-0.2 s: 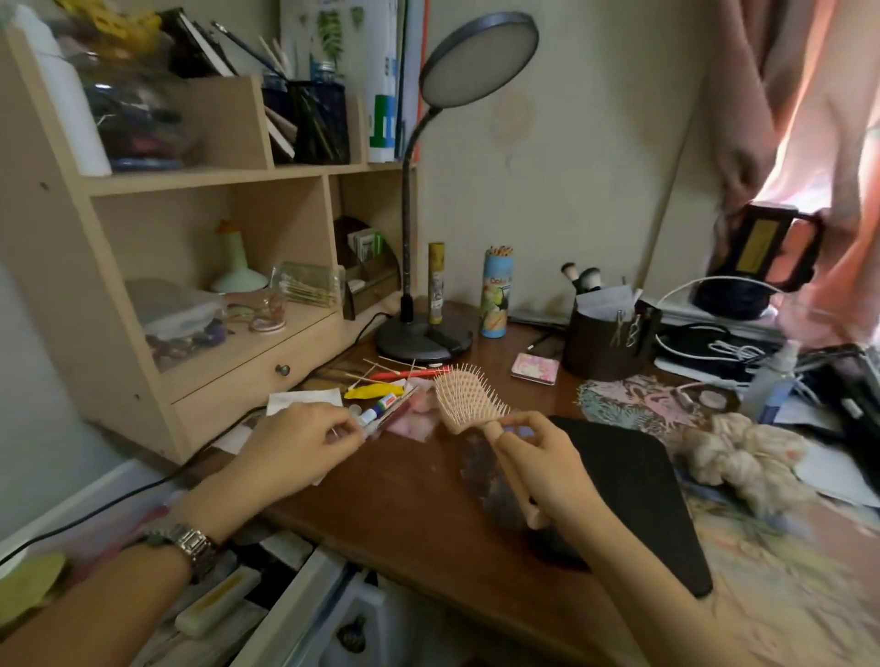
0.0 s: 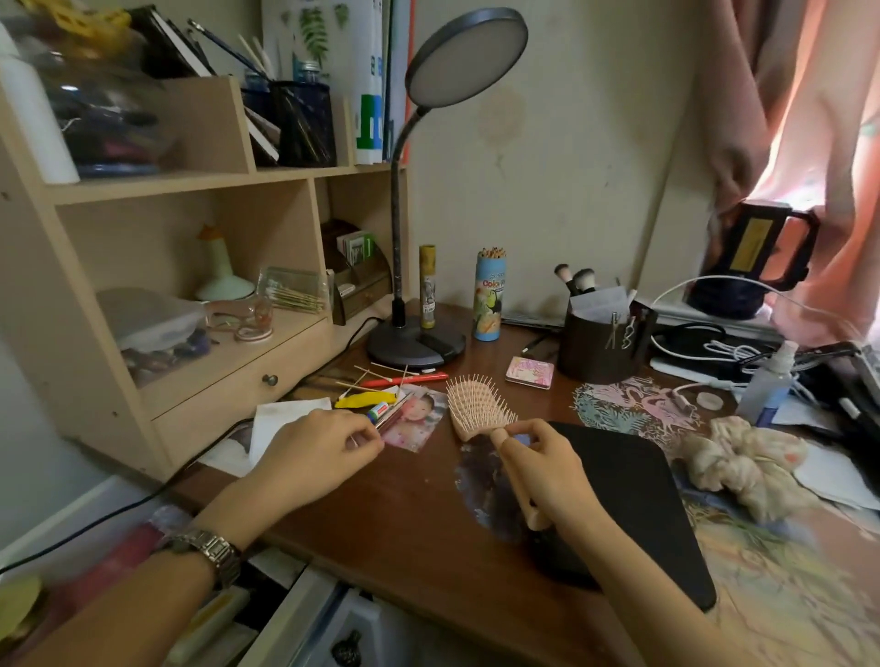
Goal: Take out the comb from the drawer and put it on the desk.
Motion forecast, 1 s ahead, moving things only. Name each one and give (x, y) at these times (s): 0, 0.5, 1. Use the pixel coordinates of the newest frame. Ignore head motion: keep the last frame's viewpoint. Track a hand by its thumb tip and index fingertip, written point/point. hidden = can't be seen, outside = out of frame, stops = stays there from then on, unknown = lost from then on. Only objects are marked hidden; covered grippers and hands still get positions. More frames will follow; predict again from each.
wooden paddle hairbrush: (495, 437) (480, 434) (458, 430)
right hand: (499, 425)/(500, 428) (479, 421)/(483, 424) (451, 436)/(465, 421)

